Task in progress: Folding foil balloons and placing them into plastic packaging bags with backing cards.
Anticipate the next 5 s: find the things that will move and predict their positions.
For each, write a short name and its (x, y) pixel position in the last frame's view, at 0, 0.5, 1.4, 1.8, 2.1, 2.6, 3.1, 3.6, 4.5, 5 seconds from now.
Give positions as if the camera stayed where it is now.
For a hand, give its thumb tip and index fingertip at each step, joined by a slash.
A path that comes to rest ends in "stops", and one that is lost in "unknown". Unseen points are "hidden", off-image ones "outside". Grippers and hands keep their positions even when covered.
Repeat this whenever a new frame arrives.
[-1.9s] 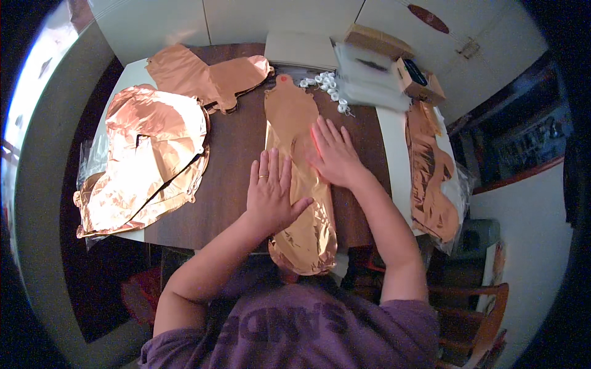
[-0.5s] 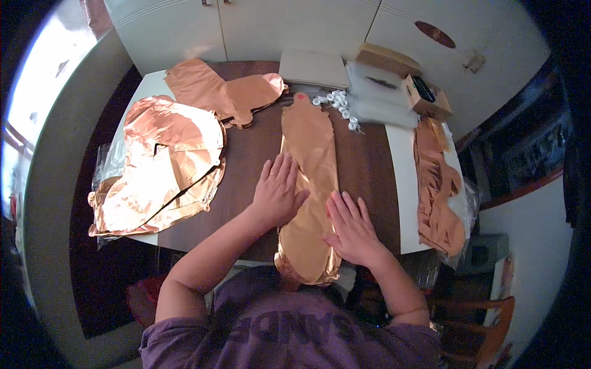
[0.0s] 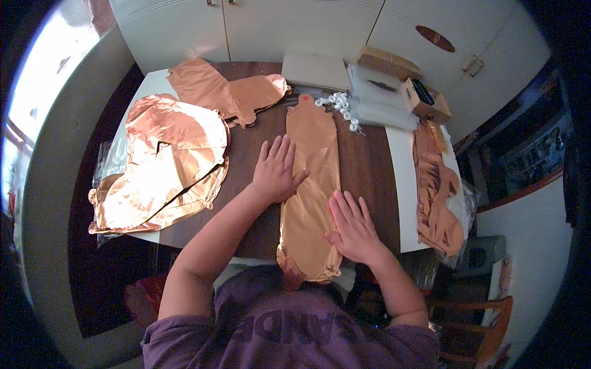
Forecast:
long rose-gold foil balloon bundle: (310, 189) (312, 182) (315, 174) (318, 179) (314, 194) (309, 208) (311, 220) (311, 245) (316, 250) (318, 199)
FALL printed backing card: (316, 70) (316, 70) (313, 69) (321, 68) (332, 88) (298, 171) (313, 181) (315, 202) stops
left hand: (305, 172)/(290, 141) (319, 208)/(301, 168) (322, 215)/(306, 176) (323, 215)/(307, 176) (316, 203)/(292, 163) (287, 210)/(291, 176) (282, 207)/(299, 186) (282, 226)/(302, 210) (285, 250)/(298, 233) (290, 229)/(285, 223)
right hand: (325, 234)/(333, 198) (341, 172)/(340, 155) (315, 87)/(316, 85) (328, 65)/(331, 66) (373, 114)/(375, 110) (343, 247)/(353, 206) (338, 250)/(332, 226) (340, 261)/(338, 249) (344, 254)/(343, 241) (344, 231)/(351, 211)

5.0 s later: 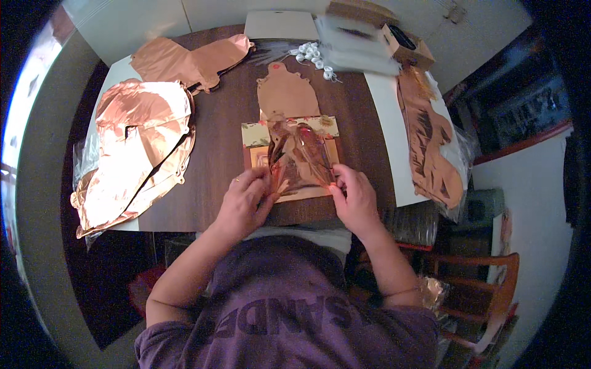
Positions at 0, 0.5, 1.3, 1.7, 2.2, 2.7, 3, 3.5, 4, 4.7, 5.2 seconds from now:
long rose-gold foil balloon bundle: (297, 157) (301, 143) (308, 139) (310, 148) (319, 151) (316, 147) (319, 146) (318, 147) (317, 148) (321, 151) (313, 151)
FALL printed backing card: (291, 159) (302, 152) (307, 152) (311, 146) (321, 144) (329, 208) (327, 241) (326, 247) (327, 240) (332, 171) (311, 162)
left hand: (271, 193)/(264, 187) (304, 228)/(310, 181) (305, 233)/(314, 184) (283, 203)/(276, 141) (283, 183)/(247, 119) (267, 206)/(292, 161) (269, 215)/(296, 184) (265, 214)/(293, 184) (273, 215)/(287, 195) (286, 200)/(286, 178) (305, 236)/(326, 195)
right hand: (331, 188)/(336, 166) (341, 179)/(337, 143) (338, 166)/(342, 152) (338, 179)/(342, 164) (345, 176)/(349, 164) (353, 204)/(359, 197) (356, 222)/(358, 215) (356, 220)/(352, 213) (356, 214)/(350, 209) (351, 197)/(352, 173) (348, 190)/(350, 186)

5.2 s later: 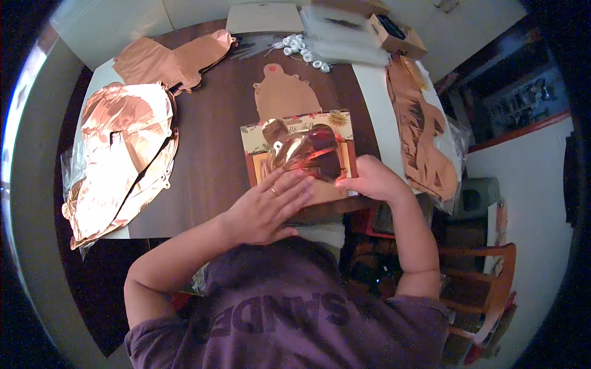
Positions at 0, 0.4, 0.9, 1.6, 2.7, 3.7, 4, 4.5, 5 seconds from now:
long rose-gold foil balloon bundle: (300, 148) (304, 148) (315, 146) (284, 145) (281, 83) (266, 118) (264, 112) (276, 105) (279, 176)
FALL printed backing card: (299, 159) (304, 161) (310, 160) (284, 165) (301, 153) (281, 188) stops
left hand: (296, 235)/(316, 192) (295, 236)/(313, 187) (292, 243)/(312, 193) (305, 239)/(296, 185) (250, 238)/(239, 213) (276, 221)/(279, 183) (275, 219)/(277, 182) (276, 216)/(278, 180) (266, 210)/(262, 187)
right hand: (338, 186)/(340, 181) (341, 195)/(355, 156) (297, 238)/(307, 192) (289, 238)/(290, 195) (355, 130)/(348, 124) (298, 127)/(305, 126) (290, 119)/(293, 116) (292, 122)/(294, 121) (317, 173)/(302, 163)

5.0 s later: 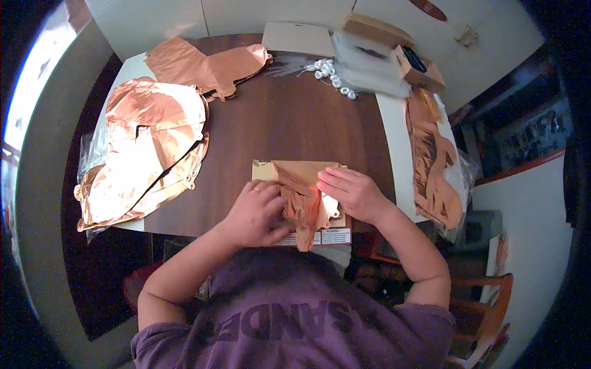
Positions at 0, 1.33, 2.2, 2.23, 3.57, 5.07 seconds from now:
long rose-gold foil balloon bundle: (305, 192) (329, 205) (309, 198) (309, 198) (317, 224) (314, 287)
FALL printed backing card: (302, 203) (335, 206) (317, 201) (317, 201) (316, 226) (310, 283)
left hand: (284, 223)/(284, 201) (301, 204)/(295, 172) (282, 206)/(288, 179) (286, 214)/(292, 186) (272, 233)/(260, 189) (263, 268)/(271, 249)
right hand: (334, 194)/(323, 182) (330, 222)/(321, 209) (293, 234)/(314, 198) (293, 234)/(314, 198) (343, 252)/(339, 241) (351, 273)/(352, 256)

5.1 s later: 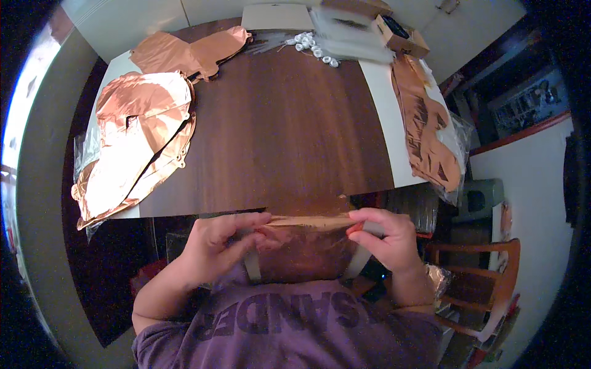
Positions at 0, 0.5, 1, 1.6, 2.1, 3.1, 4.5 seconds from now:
long rose-gold foil balloon bundle: (305, 242) (301, 246) (305, 184) (298, 184) (286, 181) (290, 166) (292, 165)
FALL printed backing card: (307, 249) (302, 253) (303, 193) (299, 189) (294, 188) (291, 176) (297, 176)
left hand: (256, 236)/(262, 215) (253, 231)/(246, 235) (302, 183)/(306, 149) (304, 196)/(302, 156) (276, 193)/(270, 149) (299, 185)/(282, 139) (262, 195)/(274, 171)
right hand: (350, 236)/(349, 217) (345, 226)/(348, 219) (323, 153)/(324, 153) (303, 187)/(311, 146) (292, 182)/(306, 141) unknown

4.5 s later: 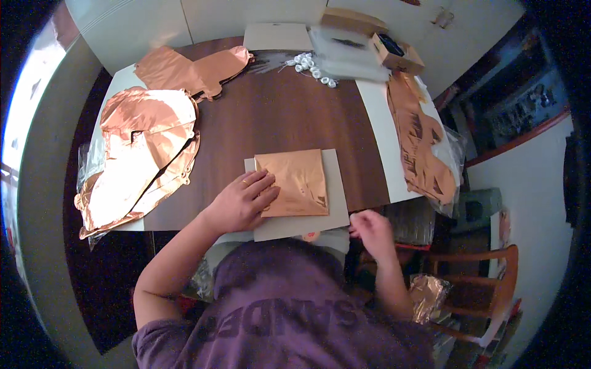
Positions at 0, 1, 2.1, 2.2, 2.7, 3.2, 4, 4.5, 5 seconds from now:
FALL printed backing card: (297, 194) (287, 180) stops
small white ribbon roll: hidden hidden (330, 219) (310, 186) (302, 180) hidden hidden hidden hidden
left hand: (263, 211)/(275, 188) (257, 206)/(267, 183) (252, 188)/(271, 170) (259, 184)/(273, 165) (256, 177)/(268, 159) (262, 200)/(280, 181) (300, 202)/(273, 157) (299, 206)/(272, 159) (289, 223)/(272, 169)
right hand: (350, 218)/(351, 219) (332, 203)/(341, 205) (338, 220)/(341, 215) (314, 209)/(317, 196) (320, 214)/(309, 203) (311, 173)/(324, 149) (296, 158)/(291, 134) (297, 157)/(294, 127) (335, 232)/(338, 234)

